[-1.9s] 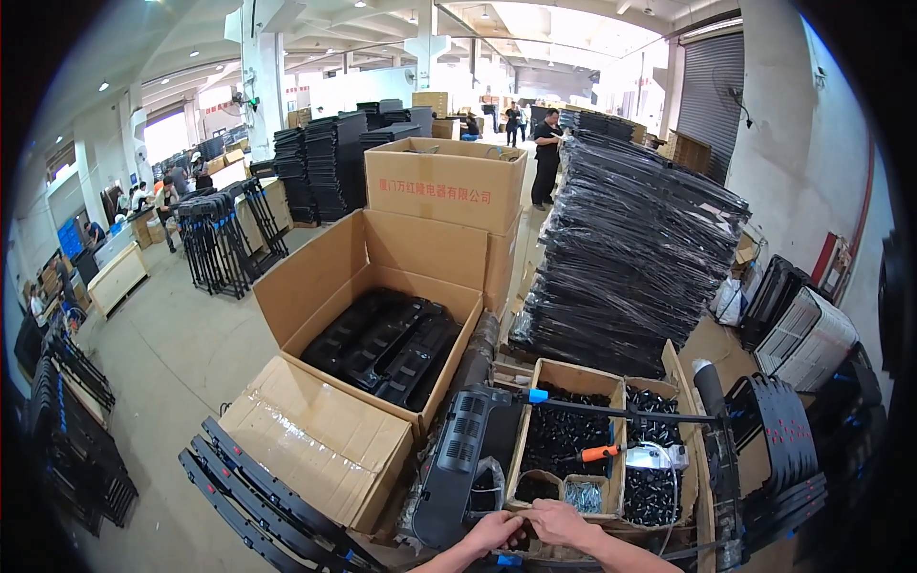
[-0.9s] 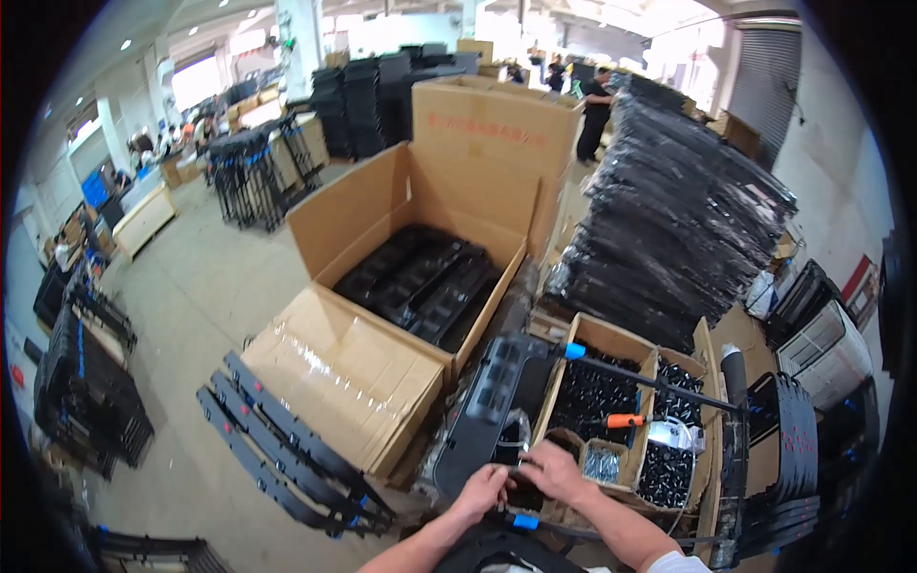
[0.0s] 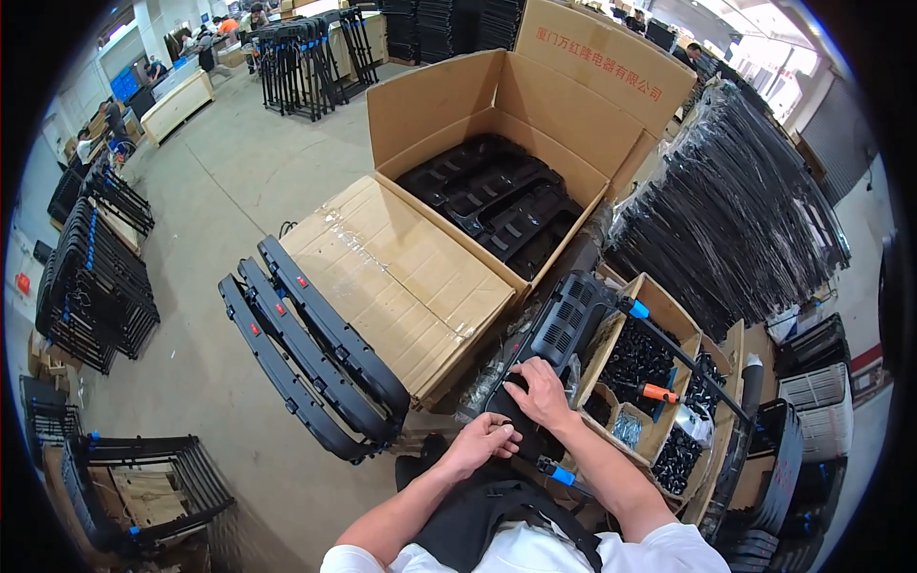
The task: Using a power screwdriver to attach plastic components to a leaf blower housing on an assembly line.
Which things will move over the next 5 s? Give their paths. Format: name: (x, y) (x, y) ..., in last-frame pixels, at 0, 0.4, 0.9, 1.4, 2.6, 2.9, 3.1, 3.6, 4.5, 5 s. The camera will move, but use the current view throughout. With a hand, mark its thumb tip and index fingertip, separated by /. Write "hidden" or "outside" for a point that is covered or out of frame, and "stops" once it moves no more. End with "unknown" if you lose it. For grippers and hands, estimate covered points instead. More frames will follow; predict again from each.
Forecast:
left hand: (509, 428)/(512, 424) (521, 412)/(526, 406) (545, 416)/(550, 417) (548, 405)/(553, 412) (523, 415)/(532, 418) (538, 421)/(544, 426) (535, 422)/(541, 425) (570, 429)/(570, 433) (587, 386)/(589, 392) (588, 394)/(596, 397)
right hand: (514, 383)/(516, 370) (551, 394)/(543, 392) (566, 409)/(559, 408) (566, 403)/(562, 399) (549, 302)/(549, 292) (556, 305)/(558, 293) (595, 353)/(597, 353) (577, 417)/(574, 408) (605, 403)/(603, 400) (622, 414)/(623, 401)

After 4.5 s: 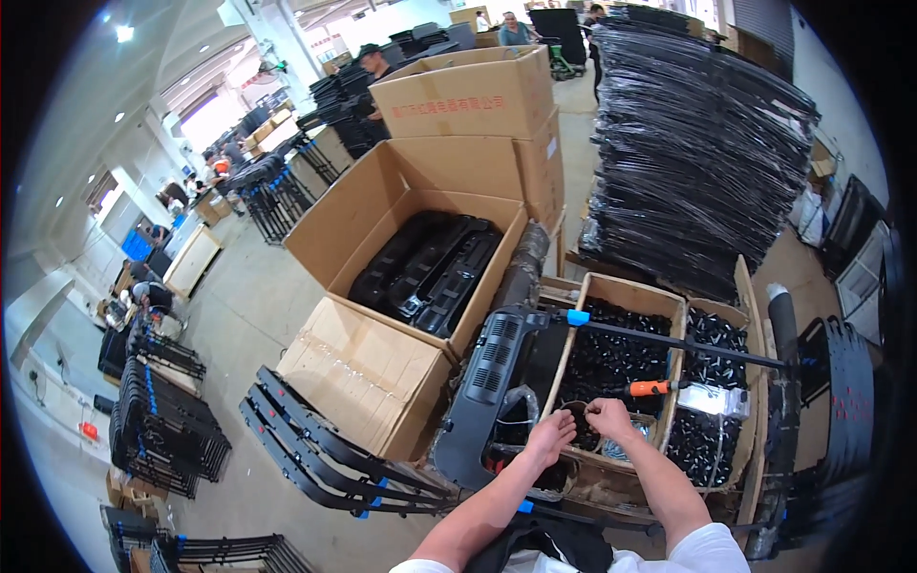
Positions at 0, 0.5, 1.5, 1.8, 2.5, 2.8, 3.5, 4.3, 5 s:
orange power screwdriver: (649, 388) (649, 388) (624, 381) (621, 377) (560, 399) (544, 391) (523, 318) (494, 306) (516, 360)
handful of small black screws: (565, 427) (572, 429) (518, 478) (517, 477) (507, 413) (504, 407) hidden hidden (486, 415)
left hand: (558, 409)/(570, 413) (567, 415)/(577, 415) (516, 460)/(526, 460) (514, 458)/(524, 459) (497, 393)/(508, 396) (493, 386)/(504, 388) (512, 400)/(521, 408) (504, 407)/(515, 403) (474, 394)/(486, 397)
right hand: (589, 418)/(589, 415) (607, 424)/(608, 410) (605, 387)/(622, 376) (602, 384)/(619, 365) (531, 407)/(544, 377) (516, 398)/(530, 369) (496, 326)/(508, 304) (475, 322)/(480, 306) (482, 373)/(493, 343)

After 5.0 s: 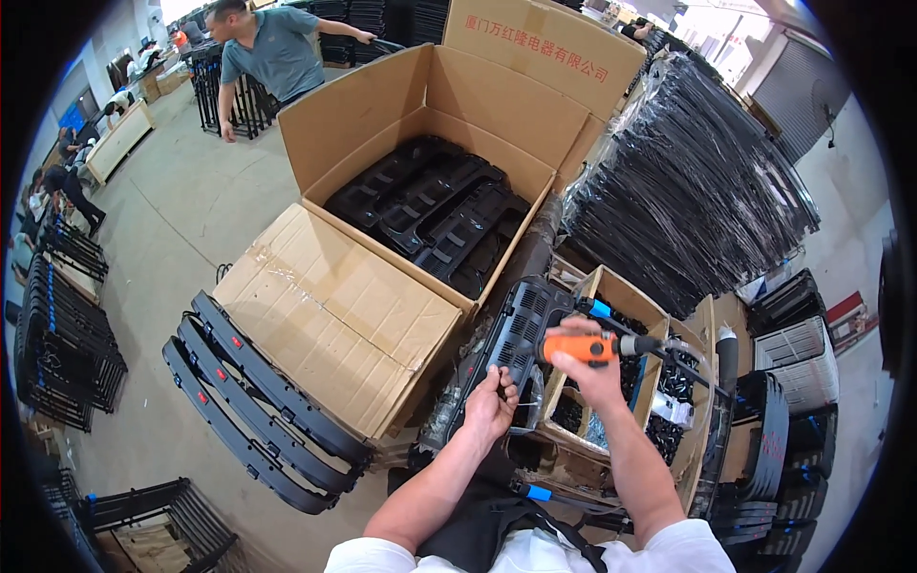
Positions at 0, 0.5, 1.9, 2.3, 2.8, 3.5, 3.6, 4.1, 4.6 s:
orange power screwdriver: (583, 348) (578, 373) (560, 305) (543, 289) (563, 412) (571, 432) (568, 433) (559, 425) (536, 400)
handful of small black screws: (503, 391) (507, 389) hidden hidden (491, 422) (492, 432) (493, 433) (487, 443) (488, 455)
left hand: (491, 365)/(505, 371) (497, 362)/(510, 368) (496, 419)/(509, 416) (496, 416)/(509, 417) (482, 402)/(494, 402) (484, 411)/(498, 412) (484, 412)/(497, 413) (484, 428)/(501, 423) (486, 433)/(494, 434)
right hand: (556, 358)/(565, 325) (553, 379)/(564, 349) (536, 312)/(546, 289) (524, 305)/(528, 291) (538, 424)/(550, 387) (547, 443)/(559, 408) (546, 445)/(558, 409) (535, 436)/(545, 402) (511, 410)/(520, 378)

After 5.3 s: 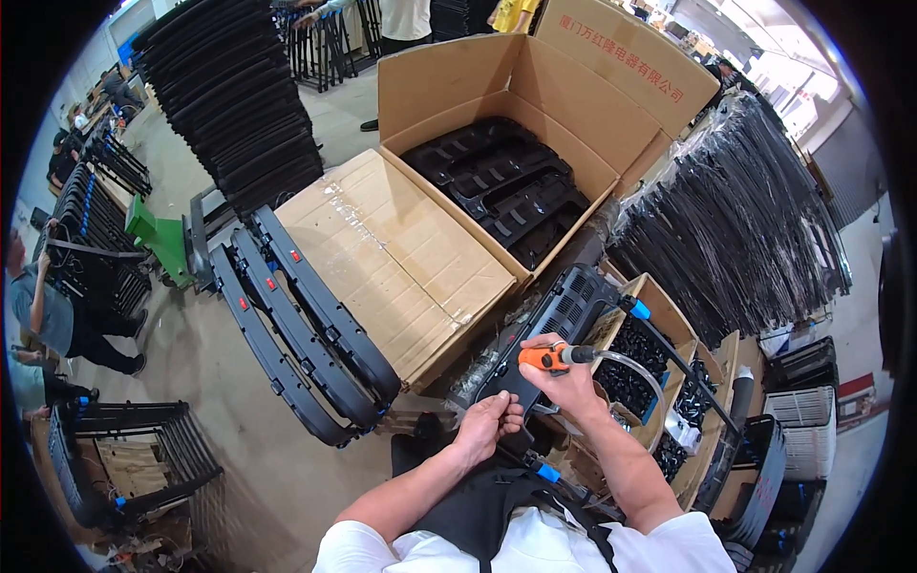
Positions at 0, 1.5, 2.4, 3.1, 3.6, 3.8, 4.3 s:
orange power screwdriver: (546, 357) (555, 396) (534, 381) (527, 384) (621, 440) (634, 494) (586, 561)
handful of small black screws: (504, 417) (498, 405) (502, 412) (504, 414) (505, 416) (532, 409) hidden
left hand: (504, 392)/(516, 400) (496, 384)/(509, 381) (502, 391)/(513, 389) (505, 393)/(516, 395) (508, 398)/(522, 398) (535, 389)/(548, 394) (612, 405)/(616, 395)
right hand: (526, 369)/(531, 347) (530, 404)/(543, 372) (515, 390)/(518, 366) (513, 393)/(512, 365) (604, 448)/(622, 423) (616, 500)/(629, 486) (568, 561)/(577, 556)

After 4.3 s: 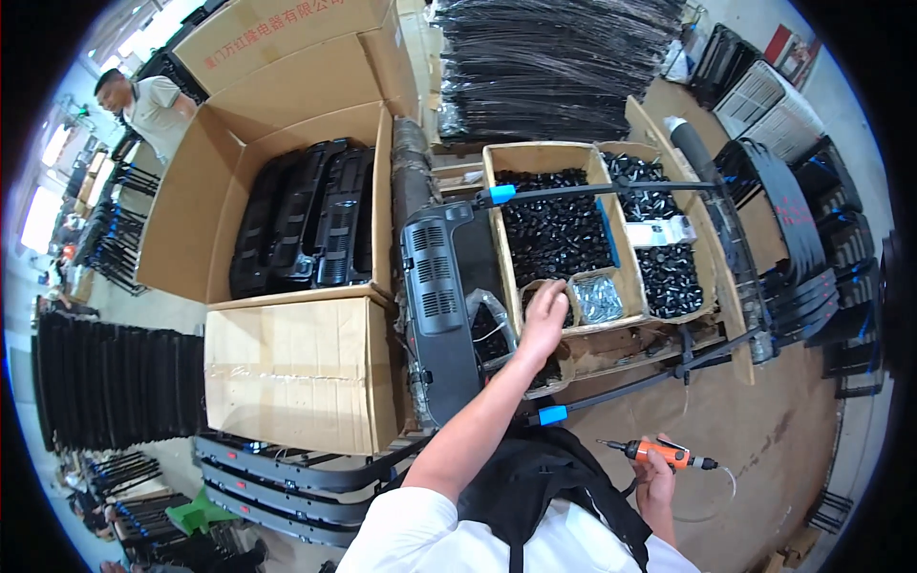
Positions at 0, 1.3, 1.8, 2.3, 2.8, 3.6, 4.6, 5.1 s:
black tube frame with vented plastic housing and blue clips: (441, 301) (455, 305) (446, 303) (444, 306) (442, 288) (442, 295) (424, 265) (234, 270)
orange power screwdriver: (661, 454) (597, 365) stops
left hand: (562, 299)/(561, 283) (554, 364)/(540, 382) (553, 366)/(539, 383) (552, 367)/(538, 380) (552, 364)/(541, 379) (553, 368)/(542, 378) (547, 392)/(566, 392) (499, 525)/(514, 501)
right hand: (653, 453)/(662, 436) (612, 406)/(605, 402) (598, 361)/(597, 359) (595, 255)/(588, 251) (560, 219)/(569, 228) (540, 182)/(551, 185) (571, 128)/(577, 131) (695, 6)/(687, 23)

